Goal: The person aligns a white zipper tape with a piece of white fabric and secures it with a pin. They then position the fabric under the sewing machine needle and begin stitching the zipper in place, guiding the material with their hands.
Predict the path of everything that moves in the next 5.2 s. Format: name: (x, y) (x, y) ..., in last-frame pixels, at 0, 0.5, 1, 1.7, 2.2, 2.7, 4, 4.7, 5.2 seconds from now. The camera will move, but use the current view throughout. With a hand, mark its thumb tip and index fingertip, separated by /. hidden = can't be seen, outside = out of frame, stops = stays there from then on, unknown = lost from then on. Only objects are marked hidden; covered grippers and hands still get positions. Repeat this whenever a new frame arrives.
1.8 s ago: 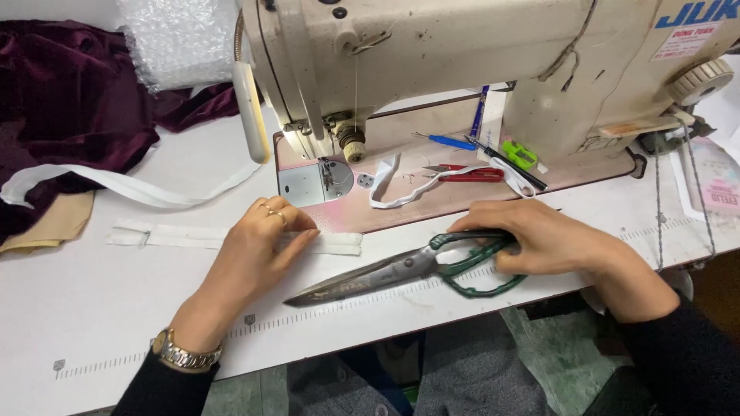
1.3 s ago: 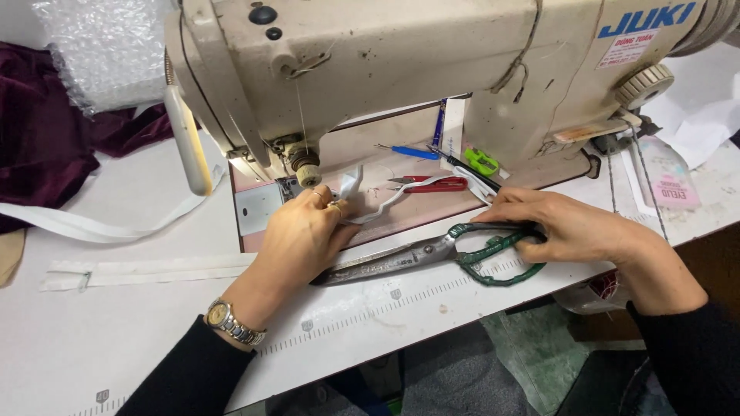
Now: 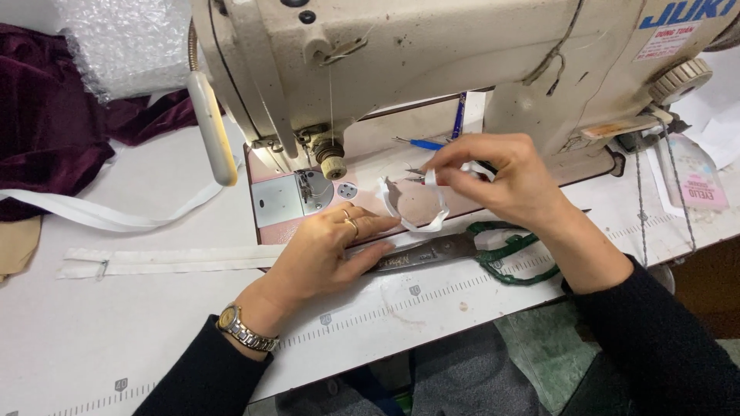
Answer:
narrow white fabric strip: (425, 222) (338, 234) (367, 224) (370, 220) (414, 203) (316, 210) (337, 232) (341, 217) (367, 212)
left hand: (384, 244)/(393, 228) (341, 242)/(354, 212) (324, 233)/(335, 225) (329, 241)/(341, 234) (350, 224)/(363, 215) (303, 206)/(320, 216) (307, 243)/(308, 239) (302, 239)/(303, 232) (306, 230)/(308, 221)
right hand: (440, 171)/(428, 166) (355, 240)/(344, 250) (392, 217)/(384, 227) (407, 177)/(411, 176) (512, 119)/(504, 115) (336, 226)/(329, 229) (320, 211)/(308, 209) (329, 196)/(321, 192) (375, 147)/(366, 145)

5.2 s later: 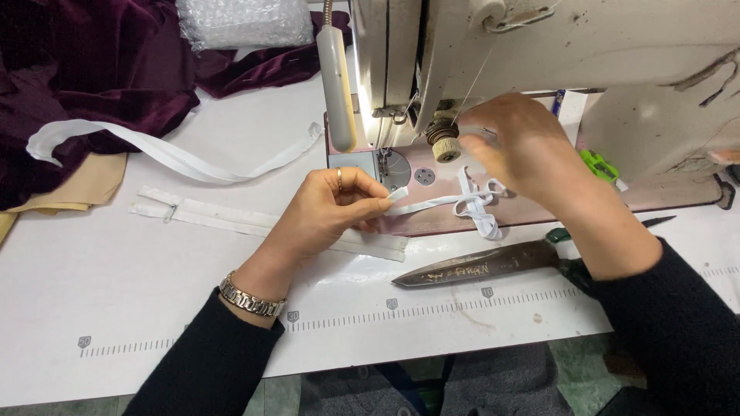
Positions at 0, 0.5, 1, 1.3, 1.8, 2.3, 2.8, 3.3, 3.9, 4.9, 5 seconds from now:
narrow white fabric strip: (462, 201) (415, 217) (421, 225) (421, 226) (421, 229) (429, 229) (424, 229) (423, 230) (419, 228) stops
left hand: (392, 209)/(392, 201) (401, 203)/(397, 204) (399, 196)/(398, 199) (400, 197)/(398, 198) (395, 195)/(396, 202) (397, 200)/(394, 205) (404, 204)/(401, 213) (400, 206)/(400, 203) (398, 201)/(400, 194) (410, 203)/(400, 190) (407, 206)/(400, 189)
right hand: (469, 134)/(458, 131) (402, 206)/(389, 197) (410, 205)/(401, 201) (408, 207)/(399, 203) (408, 209)/(397, 204) (414, 199)/(410, 188) (409, 204)/(403, 196) (408, 209)/(405, 194) (413, 200)/(408, 190) (405, 199)/(401, 196) (407, 196)/(401, 192)

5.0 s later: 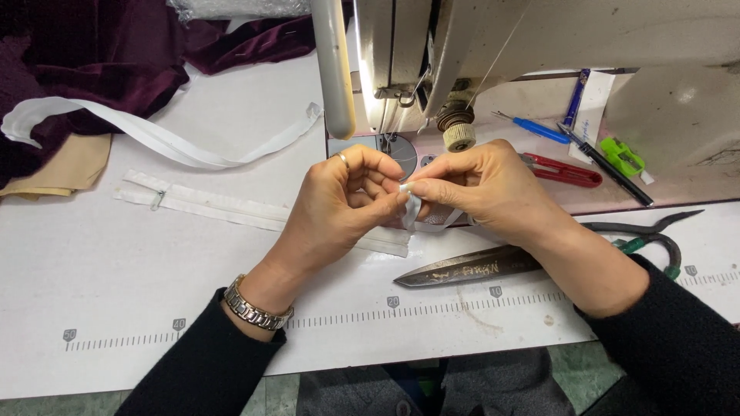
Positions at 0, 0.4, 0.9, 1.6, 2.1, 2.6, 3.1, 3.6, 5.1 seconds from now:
short white zipper: (262, 215) (262, 215) (262, 215) (264, 223) (264, 230) stops
narrow white fabric strip: (422, 221) (419, 217) (473, 205) (437, 224) (438, 228) (424, 226) (429, 237) stops
left hand: (411, 201)/(404, 181) (408, 198)/(404, 192) (392, 250)/(385, 230) (397, 215)/(402, 187) (404, 208)/(393, 204) (406, 204)/(409, 200) (403, 198)/(405, 196) (401, 195)/(400, 200) (403, 198)/(408, 196)
right hand: (412, 190)/(405, 184) (409, 192)/(405, 188) (468, 148)/(468, 136) (414, 197)/(406, 205) (414, 196)/(406, 203) (412, 198)/(404, 202) (413, 195)/(403, 197) (413, 196)/(405, 200) (413, 202)/(411, 210)

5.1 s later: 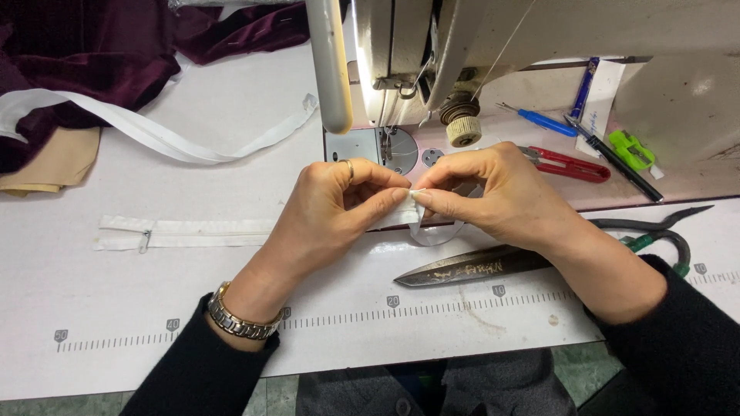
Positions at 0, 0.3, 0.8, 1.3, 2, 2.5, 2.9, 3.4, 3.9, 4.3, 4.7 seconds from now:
left hand: (404, 195)/(409, 193) (409, 205)/(409, 179) (405, 198)/(404, 198) (405, 198)/(407, 190) (403, 195)/(408, 191) (404, 207)/(414, 193) (404, 206)/(412, 191) (405, 205)/(410, 195) (406, 211)/(408, 206) (402, 205)/(401, 209) (399, 204)/(399, 206)
right hand: (415, 200)/(413, 208) (413, 200)/(411, 208) (412, 203)/(407, 211) (413, 203)/(406, 209) (414, 202)/(410, 210) (414, 207)/(414, 215) (413, 207)/(412, 216) (413, 208)/(413, 221) (414, 210)/(417, 222) (410, 209)/(408, 211) (413, 209)/(403, 207)

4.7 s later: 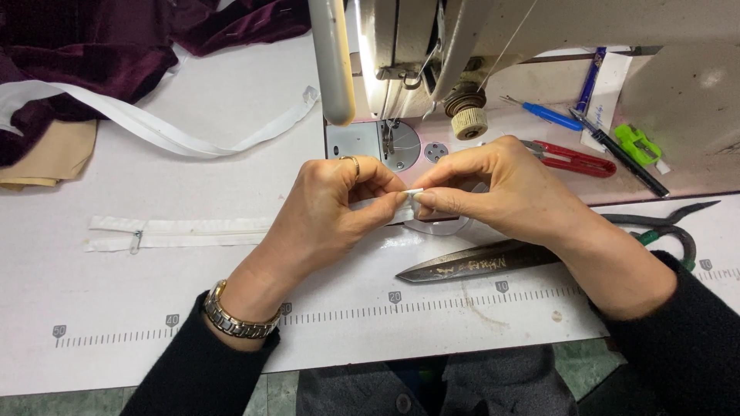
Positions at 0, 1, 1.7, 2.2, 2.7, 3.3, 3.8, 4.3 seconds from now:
narrow white fabric strip: (431, 228) (424, 223) (422, 216) (420, 214) (418, 214) (418, 212) stops
left hand: (403, 199)/(402, 200) (406, 195)/(388, 201) (405, 191)/(395, 195) (411, 191)/(396, 196) (404, 188)/(391, 195) (408, 194)/(404, 188) (397, 187)/(395, 188) (402, 187)/(393, 188)
right hand: (417, 203)/(406, 201) (407, 198)/(421, 200) (410, 190)/(415, 190) (411, 188)/(415, 191) (406, 192)/(406, 189) (419, 187)/(416, 191) stops

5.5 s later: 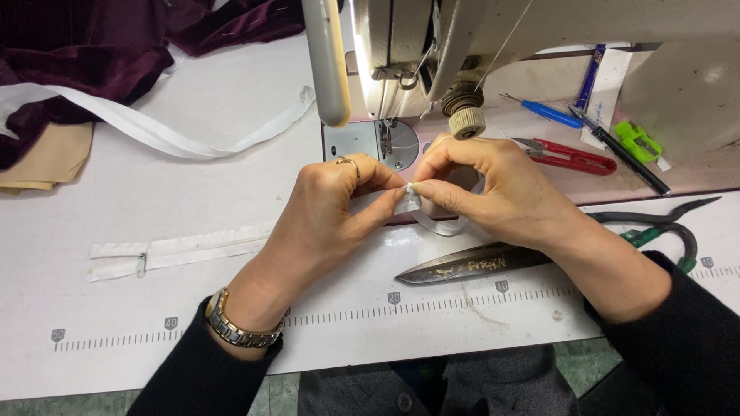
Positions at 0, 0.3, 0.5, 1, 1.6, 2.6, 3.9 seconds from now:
short white zipper: (251, 239) (250, 236) (251, 236) (249, 238) (250, 241) (242, 230) (230, 191)
narrow white fabric strip: (435, 225) (434, 226) (434, 227) (432, 231) (431, 231) (420, 204) (426, 218)
left hand: (400, 192)/(402, 193) (399, 190)/(402, 190) (399, 190)/(402, 190) (399, 193)/(399, 196) (402, 190)/(399, 198) (385, 167)/(379, 175) (376, 170)/(374, 175)
right hand: (415, 187)/(416, 195) (416, 189)/(415, 194) (416, 188)/(416, 196) (413, 191)/(419, 200) (413, 188)/(413, 194) (416, 182)/(418, 190) (420, 162)/(412, 165)

